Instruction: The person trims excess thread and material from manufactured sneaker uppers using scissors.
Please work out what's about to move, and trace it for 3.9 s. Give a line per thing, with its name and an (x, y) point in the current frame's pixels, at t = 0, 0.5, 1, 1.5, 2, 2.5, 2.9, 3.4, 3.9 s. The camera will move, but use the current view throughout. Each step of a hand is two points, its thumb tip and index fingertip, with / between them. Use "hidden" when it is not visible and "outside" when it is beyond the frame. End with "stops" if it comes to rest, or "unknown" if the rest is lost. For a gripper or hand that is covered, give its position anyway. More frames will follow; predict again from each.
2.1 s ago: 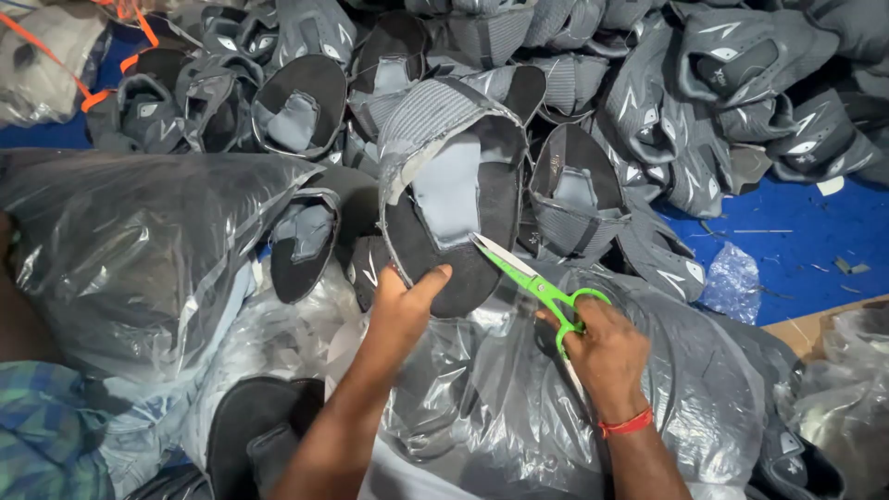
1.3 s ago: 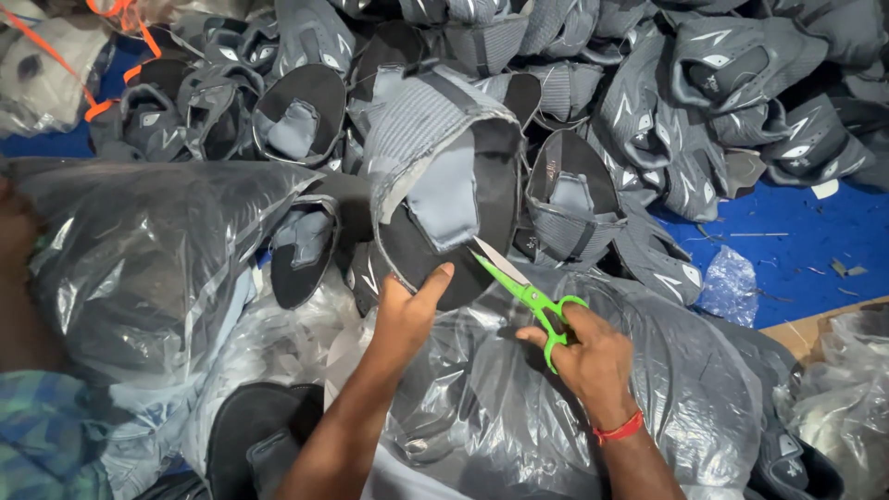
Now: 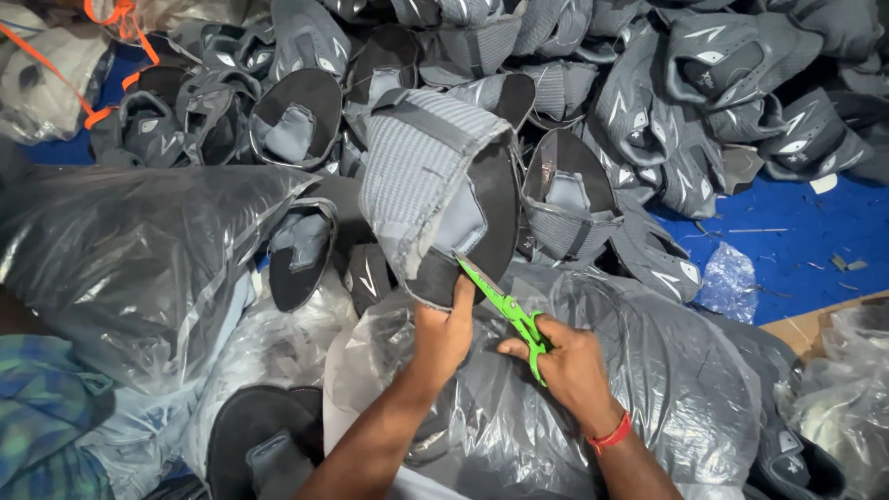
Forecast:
green-handled scissors: (510, 308) (524, 299) (632, 285) (596, 275) (613, 273) (638, 279) (635, 274) (658, 263) (657, 273)
grey sneaker upper: (439, 197) (448, 204) (556, 267) (523, 254) (515, 295) (518, 300) (541, 326) (613, 256) hidden
left hand: (465, 278)/(464, 266) (470, 279)/(469, 273) (513, 322)/(514, 303) (491, 302)/(492, 277) (458, 298)/(481, 323) (426, 290)/(493, 288) (448, 299)/(489, 284) (596, 327)/(570, 258) (575, 289)/(558, 248)
right hand: (502, 346)/(537, 345) (514, 337)/(540, 335) (563, 315)/(563, 296) (549, 318)/(563, 301) (548, 313)/(558, 296) (578, 297)/(593, 292) (579, 305)/(592, 306) (620, 293)/(599, 283) (610, 287)/(601, 290)

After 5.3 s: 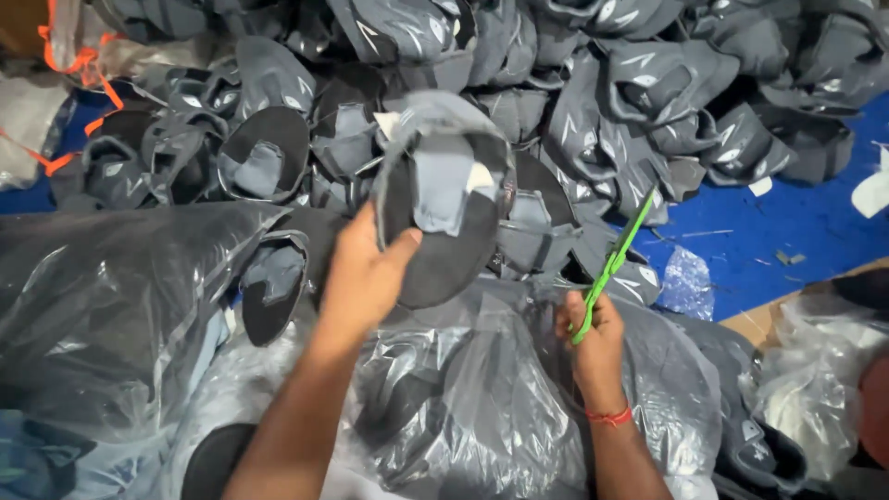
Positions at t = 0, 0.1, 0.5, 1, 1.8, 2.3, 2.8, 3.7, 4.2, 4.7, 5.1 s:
green-handled scissors: (611, 267) (609, 276) (674, 297) (627, 304) (668, 292) (668, 289) (671, 315) (703, 326) (727, 335) (628, 314) (591, 318)
grey sneaker upper: (444, 199) (471, 205) (565, 290) (540, 304) (547, 287) (552, 299) (521, 276) (576, 320) (599, 296) (552, 280) (473, 247)
left hand: (416, 233)/(413, 191) (448, 272)/(444, 225) (513, 337)/(513, 317) (502, 282)/(495, 269) (532, 337)/(538, 300) (525, 343)/(533, 312) (504, 312)/(506, 275) (545, 365)/(557, 320) (547, 337)/(531, 277) (529, 355)/(537, 345) (466, 318)/(463, 280)
right hand: (573, 295)/(569, 305) (581, 310)/(559, 300) (589, 318)/(599, 281) (548, 339)/(555, 302) (591, 319)/(607, 302) (598, 313)/(603, 303) (615, 327)/(622, 334) (634, 357)/(630, 321) (627, 345)/(650, 296) (553, 350)/(555, 332) (554, 340)/(574, 339)

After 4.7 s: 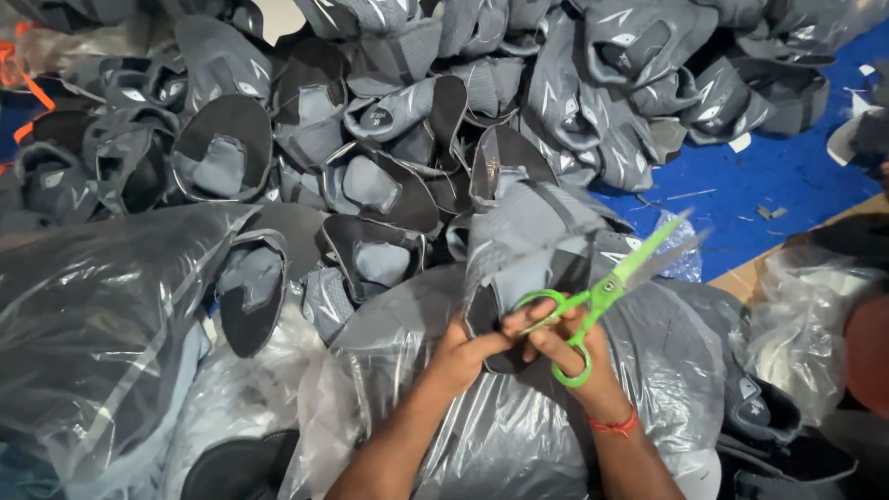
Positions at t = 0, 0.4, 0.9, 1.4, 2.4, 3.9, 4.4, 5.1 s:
green-handled scissors: (606, 290) (570, 296) (494, 306) (496, 308) (632, 290) (648, 278) (619, 272) (479, 353)
grey sneaker upper: (528, 264) (449, 236) (401, 212) (427, 225) (542, 263) (513, 302) (493, 307) (475, 284)
left hand: (512, 340)/(520, 329) (446, 308)/(440, 270) (421, 282)/(400, 254) (437, 287)/(425, 256) (465, 290)/(424, 244) (461, 287)/(456, 256) (416, 266)/(414, 270) (414, 275)/(407, 274)
right hand: (536, 333)/(536, 314) (536, 322)/(555, 319) (493, 338)/(532, 335) (495, 340)/(536, 341) (554, 313)/(561, 277) (577, 294)/(583, 276) (554, 291)/(564, 279) (521, 390)/(507, 433)

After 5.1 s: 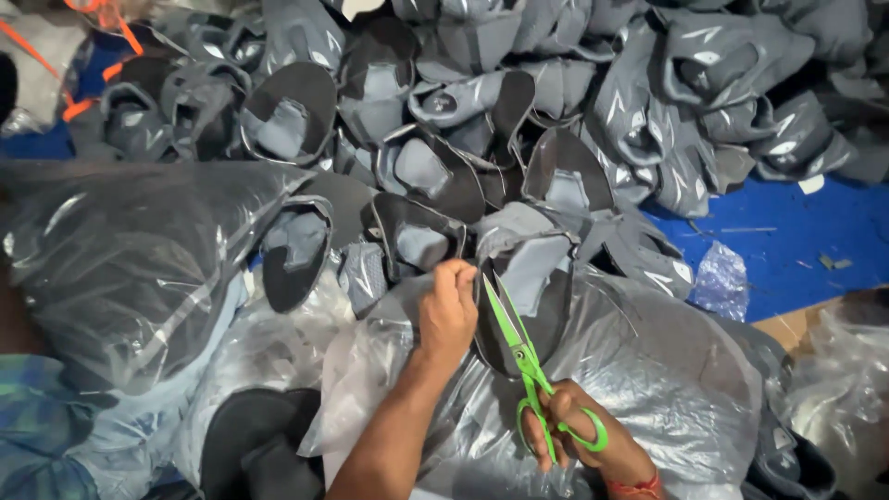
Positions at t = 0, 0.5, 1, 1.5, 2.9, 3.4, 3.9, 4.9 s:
green-handled scissors: (525, 358) (520, 345) (557, 332) (584, 323) (573, 321) (577, 346) (565, 391) (536, 460)
grey sneaker upper: (528, 289) (525, 290) (508, 265) (489, 228) hidden hidden hidden hidden
grey sneaker upper: (418, 237) (418, 237) (418, 237) (418, 237) (443, 238) (515, 190) (635, 334) (368, 335)
grey sneaker upper: (296, 250) (296, 250) (296, 250) (296, 250) (296, 250) (248, 227) (335, 302) hidden
grey sneaker upper: hidden hidden hidden hidden hidden (420, 181) (433, 212) (467, 294)
left hand: (469, 271)/(462, 269) (467, 271)/(464, 271) (479, 265)/(485, 254) (445, 265)/(448, 242) (425, 232)/(422, 223) (502, 289)/(500, 245) (595, 265)/(619, 234) (308, 305)/(364, 312)
right hand: (567, 402)/(540, 443) (536, 392)/(532, 425) (561, 356)/(555, 393) (583, 345)/(576, 377) (568, 346)/(564, 376) (574, 357)/(570, 387) (600, 417)/(592, 433) (578, 482)/outside

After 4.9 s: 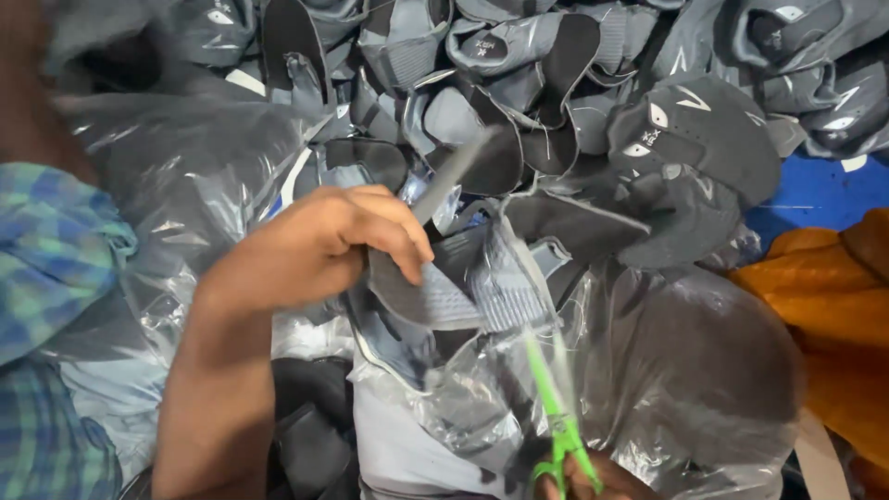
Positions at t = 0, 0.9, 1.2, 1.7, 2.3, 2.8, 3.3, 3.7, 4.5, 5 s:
green-handled scissors: (561, 424) (498, 414) (488, 383) (495, 411) (729, 424) (625, 343) (644, 293) (705, 308) (628, 340) (666, 385)
grey sneaker upper: (417, 299) (407, 321) (409, 323) (396, 320) (349, 119) (415, 103) (570, 255) (602, 310) (543, 318) (515, 290)
grey sneaker upper: (542, 257) (595, 207) stops
left hand: (347, 262)/(415, 272) (367, 291)/(393, 306) (371, 293)/(396, 312) (349, 288)/(381, 302) (256, 104)/(281, 55) (292, 95)/(311, 25) (508, 315)/(547, 289) (479, 324)/(495, 316) (527, 315)/(530, 299) (488, 290)/(486, 266)
right hand: (606, 446)/(574, 475) (540, 492)/(501, 464) (509, 461)/(495, 446) (517, 465)/(504, 450) (608, 390)/(613, 387) (571, 345)/(590, 344) (636, 313)/(573, 297) (636, 347)/(625, 305) (565, 338)/(595, 336) (578, 406)/(610, 399)

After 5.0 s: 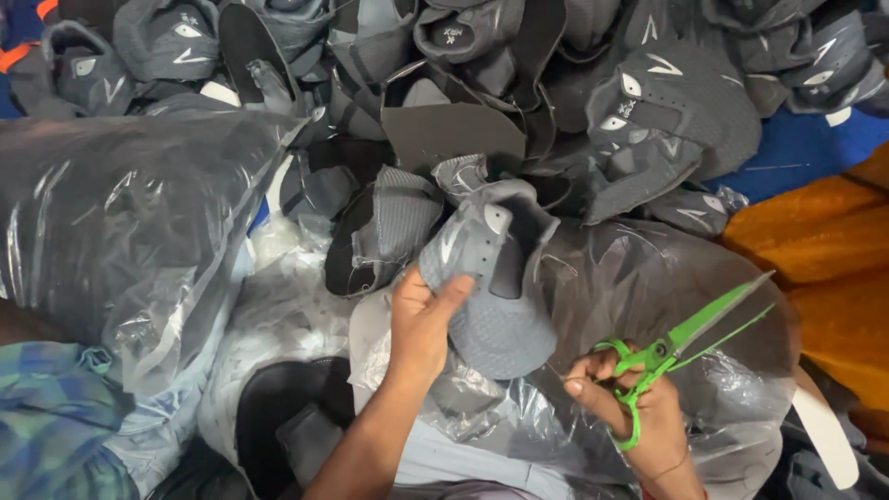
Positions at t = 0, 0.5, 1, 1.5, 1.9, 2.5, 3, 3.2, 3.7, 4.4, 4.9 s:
green-handled scissors: (658, 356) (598, 380) (578, 366) (575, 367) (582, 369) (562, 372) (559, 368) (556, 367) (557, 363) (674, 264) (686, 250)
grey sneaker upper: (489, 278) (450, 265) (459, 264) (467, 282) (443, 268) (447, 278) (454, 276) (458, 284) (453, 284) (533, 311) (542, 294)
left hand: (466, 280)/(463, 255) (452, 286)/(439, 266) (469, 311)/(461, 291) (471, 310)/(465, 289) (466, 301)/(457, 285) (489, 320)/(473, 293) (468, 301)/(459, 285) (479, 310)/(473, 296) (478, 311)/(471, 300) (475, 348)/(481, 292) (452, 314)/(417, 259)
right hand: (572, 386)/(602, 375) (569, 416)/(593, 402) (557, 406)/(604, 396) (562, 402)/(607, 396) (561, 407)/(608, 393) (541, 412)/(597, 409) (543, 410)/(597, 409) (539, 408)/(594, 408) (540, 398)/(595, 402) (607, 316)/(605, 297) (584, 300)/(590, 311)

